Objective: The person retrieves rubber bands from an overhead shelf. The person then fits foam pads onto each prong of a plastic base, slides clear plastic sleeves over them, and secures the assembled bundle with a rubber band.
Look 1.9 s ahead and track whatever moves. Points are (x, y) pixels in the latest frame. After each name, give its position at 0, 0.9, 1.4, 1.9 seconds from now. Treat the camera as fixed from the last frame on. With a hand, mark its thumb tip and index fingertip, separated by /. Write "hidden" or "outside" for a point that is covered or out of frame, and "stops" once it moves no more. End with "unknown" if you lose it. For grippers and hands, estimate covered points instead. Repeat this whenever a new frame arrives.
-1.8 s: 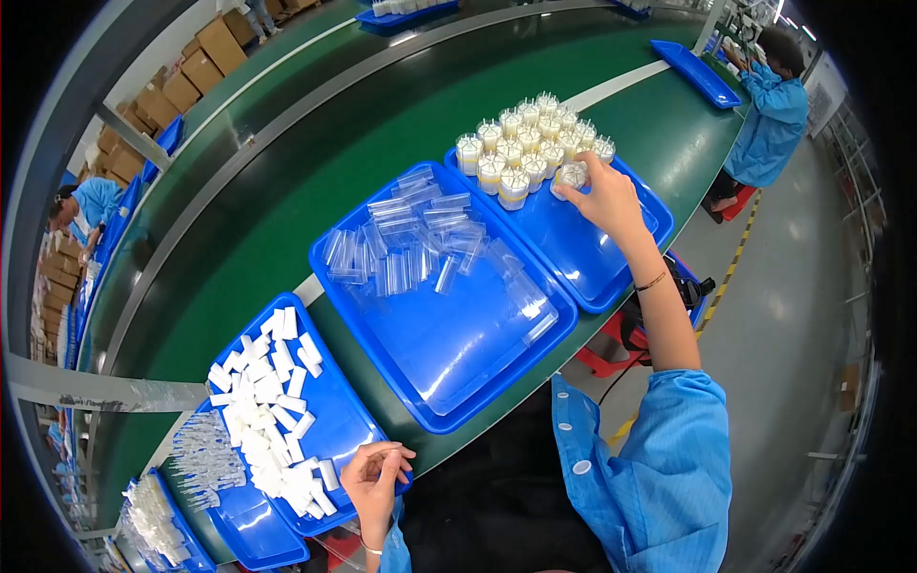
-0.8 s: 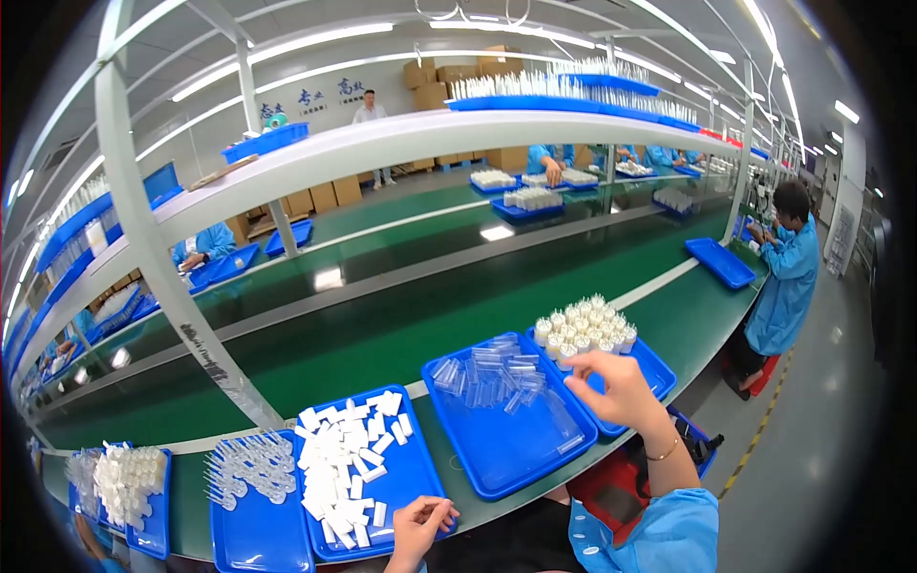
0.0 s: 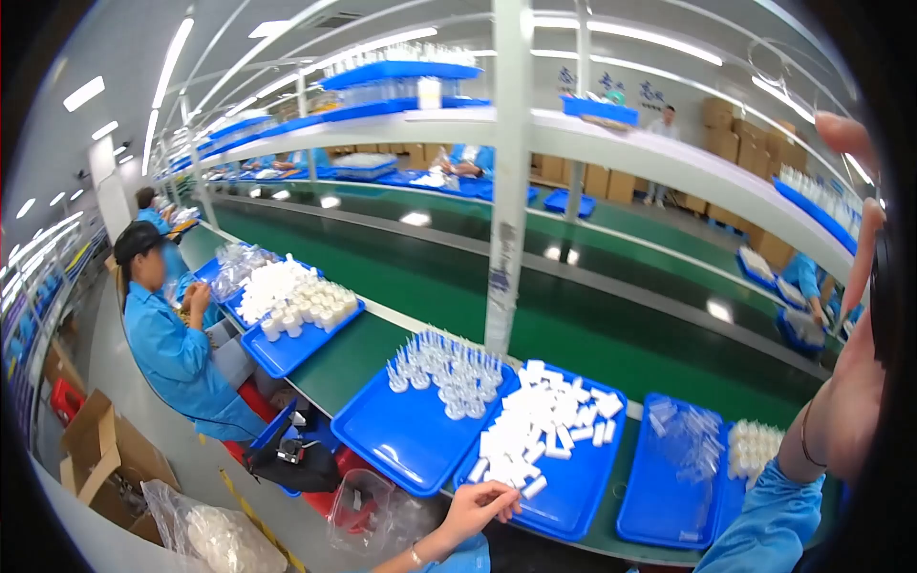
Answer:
left hand: (512, 496)/(518, 498) (317, 401)/(317, 395) (339, 313)/(311, 266) (299, 228)/(288, 196)

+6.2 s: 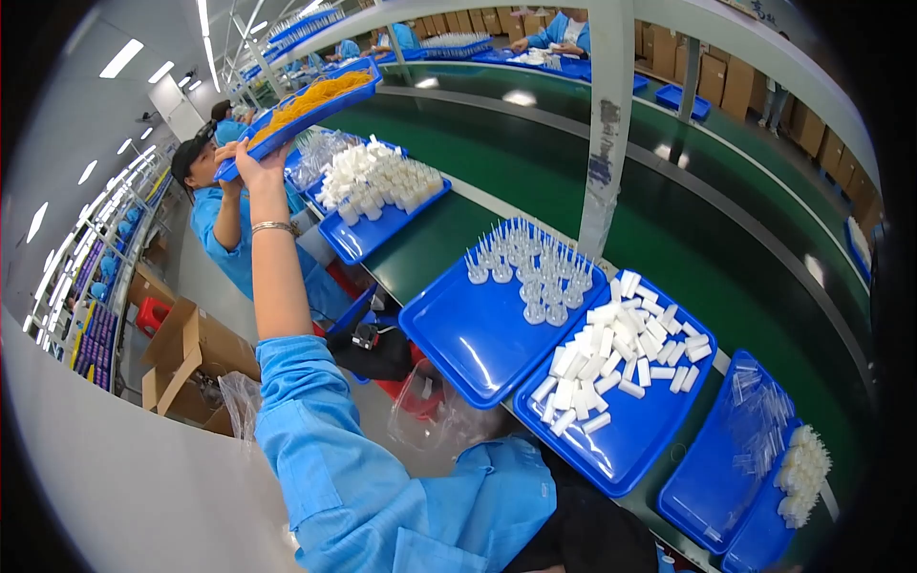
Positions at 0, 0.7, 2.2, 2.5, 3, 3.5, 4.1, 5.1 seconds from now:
blue tray of rubber bands: (304, 112) (464, 326) (544, 354) (544, 358) (546, 356) (579, 368) (595, 363) (636, 399)
blue tray of clear sleeves: (731, 451) (731, 451) (741, 468) stops
left hand: (250, 137)/(263, 124) (329, 342)/(335, 309) (420, 358)/(453, 339) (424, 355)/(454, 338) (429, 356)/(460, 339) (475, 346)/(508, 335) (491, 339)/(518, 324) (557, 359)/(578, 339)

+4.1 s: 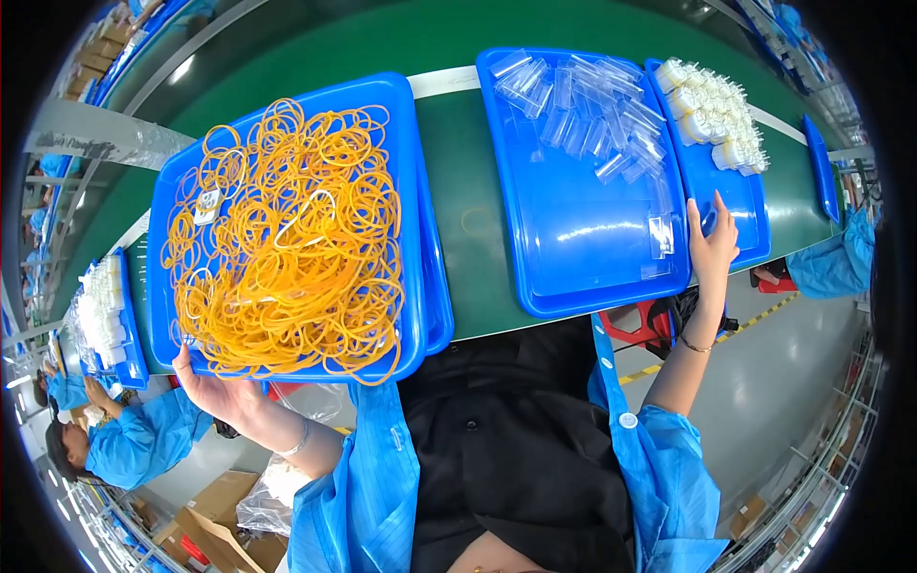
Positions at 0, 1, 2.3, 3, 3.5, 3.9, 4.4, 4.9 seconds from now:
blue tray of rubber bands: (289, 236) (340, 229) (313, 246) (313, 254) (320, 251) (277, 287) (240, 292) (259, 282)
large bunch of yellow rubber bands: hidden hidden (242, 310) (92, 458) (113, 361) (246, 266) (432, 199) (411, 236)
left hand: (183, 352)/(186, 312) (213, 311)/(218, 265) (226, 314)/(234, 273) (238, 311)/(240, 270) (231, 320)/(234, 279) (200, 398)/(191, 362) (189, 417)/(181, 387) (191, 405)/(184, 371)
right hand: (692, 206)/(718, 191) (500, 337)/(455, 260) (348, 361)/(303, 306) (212, 236)/(261, 226) (296, 7)/(279, 35) (403, 40)/(392, 68) (427, 155)/(436, 132) (461, 143)/(454, 125)

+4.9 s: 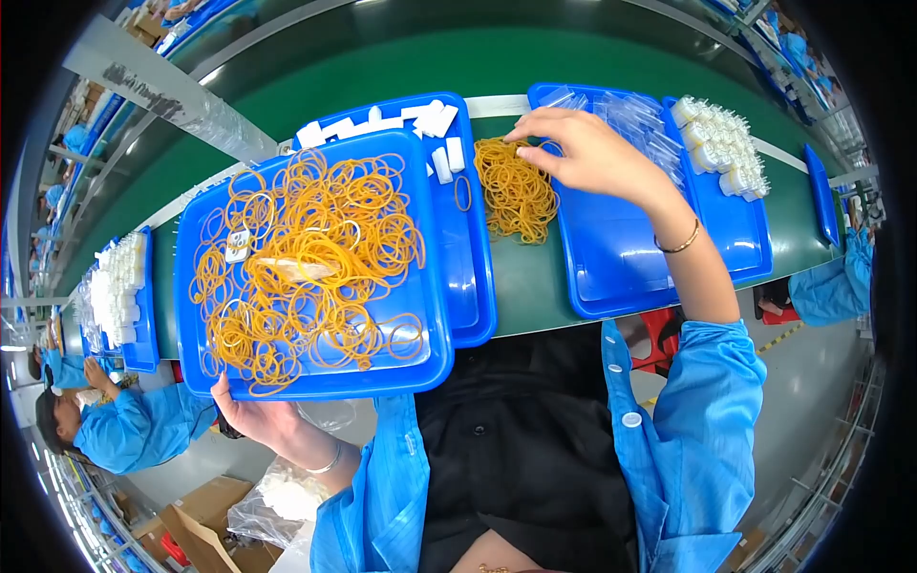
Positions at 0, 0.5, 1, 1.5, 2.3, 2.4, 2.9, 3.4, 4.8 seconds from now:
blue tray of rubber bands: (312, 265) (316, 263) (316, 261) (316, 256) (381, 251) (379, 249) (378, 249) (388, 253) (289, 264)
small bunch of yellow rubber bands: hidden hidden hidden hidden (317, 300) (317, 300) (332, 298) (360, 299) (507, 211)
single yellow rubber band: (463, 193) (463, 193) (449, 200) (534, 194) hidden hidden hidden hidden hidden
left hand: (220, 378)/(217, 344) (220, 371)/(221, 339) (223, 371)/(219, 337) (224, 363)/(221, 331) (286, 334)/(287, 296) (295, 332)/(295, 296) (310, 327)/(312, 289) (333, 324)/(329, 297) (223, 381)/(213, 351)
right hand: (526, 153)/(518, 139) (482, 207)/(476, 193) (464, 220)/(459, 201) (542, 188)/(545, 185) (403, 344)/(340, 299) (394, 346)/(330, 302) (389, 339)/(342, 306) (379, 335)/(365, 309) (484, 197)/(495, 186)

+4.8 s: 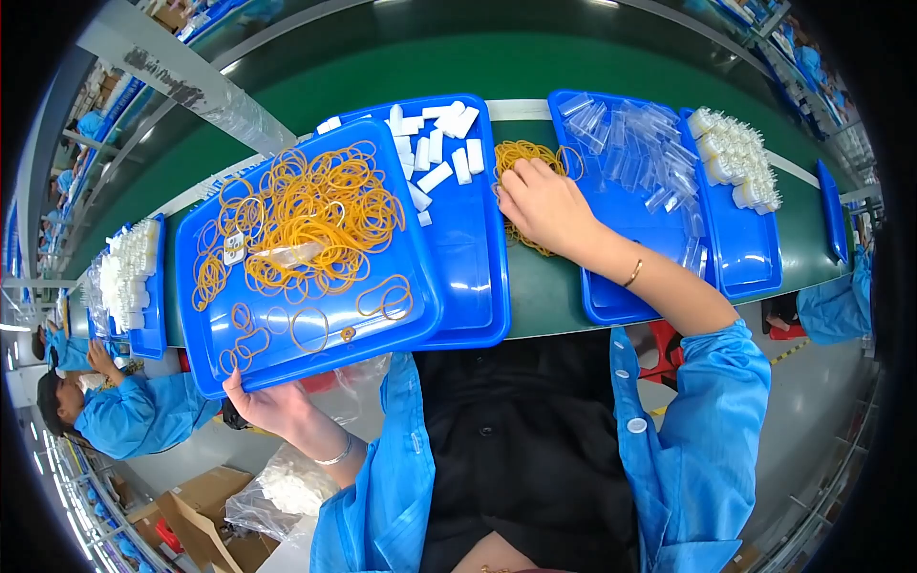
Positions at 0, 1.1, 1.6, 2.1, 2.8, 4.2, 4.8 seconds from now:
blue tray of rubber bands: (305, 258) (268, 267) (232, 276) (105, 343) hidden hidden hidden
small bunch of yellow rubber bands: (524, 215) (541, 234) hidden hidden hidden hidden hidden
left hand: (232, 371)/(224, 340) (212, 388)/(207, 363) (201, 407)/(195, 379) (118, 441)/(109, 418) unknown
right hand: (502, 200)/(513, 189) (541, 290)/(553, 270) (555, 275)/(558, 262) (579, 245)/(580, 228) (578, 224)/(576, 213) (658, 223)/(658, 220) (658, 227)/(658, 220)

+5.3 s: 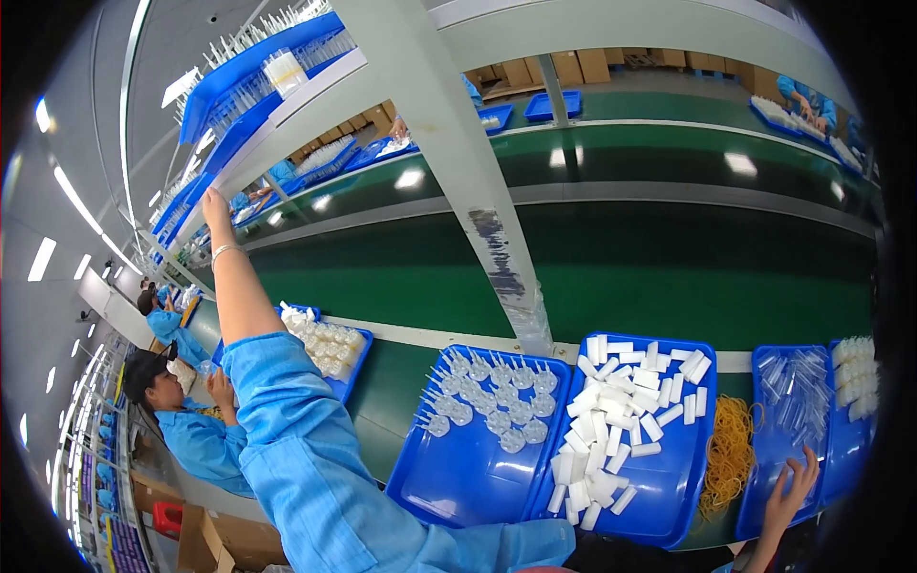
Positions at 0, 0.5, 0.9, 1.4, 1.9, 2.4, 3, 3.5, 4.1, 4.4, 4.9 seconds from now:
left hand: (208, 185)/(214, 184) (246, 230)/(250, 221) (444, 529)/(440, 539) outside outside outside outside outside/(658, 567) (652, 567)/(653, 561) outside (522, 468)/(495, 447)
right hand: (792, 470)/(793, 466) (798, 511)/(799, 505) (781, 539)/(792, 518) outside outside outside outside (670, 546)/(674, 535) (664, 552)/(666, 547) outside (640, 524)/(634, 513)

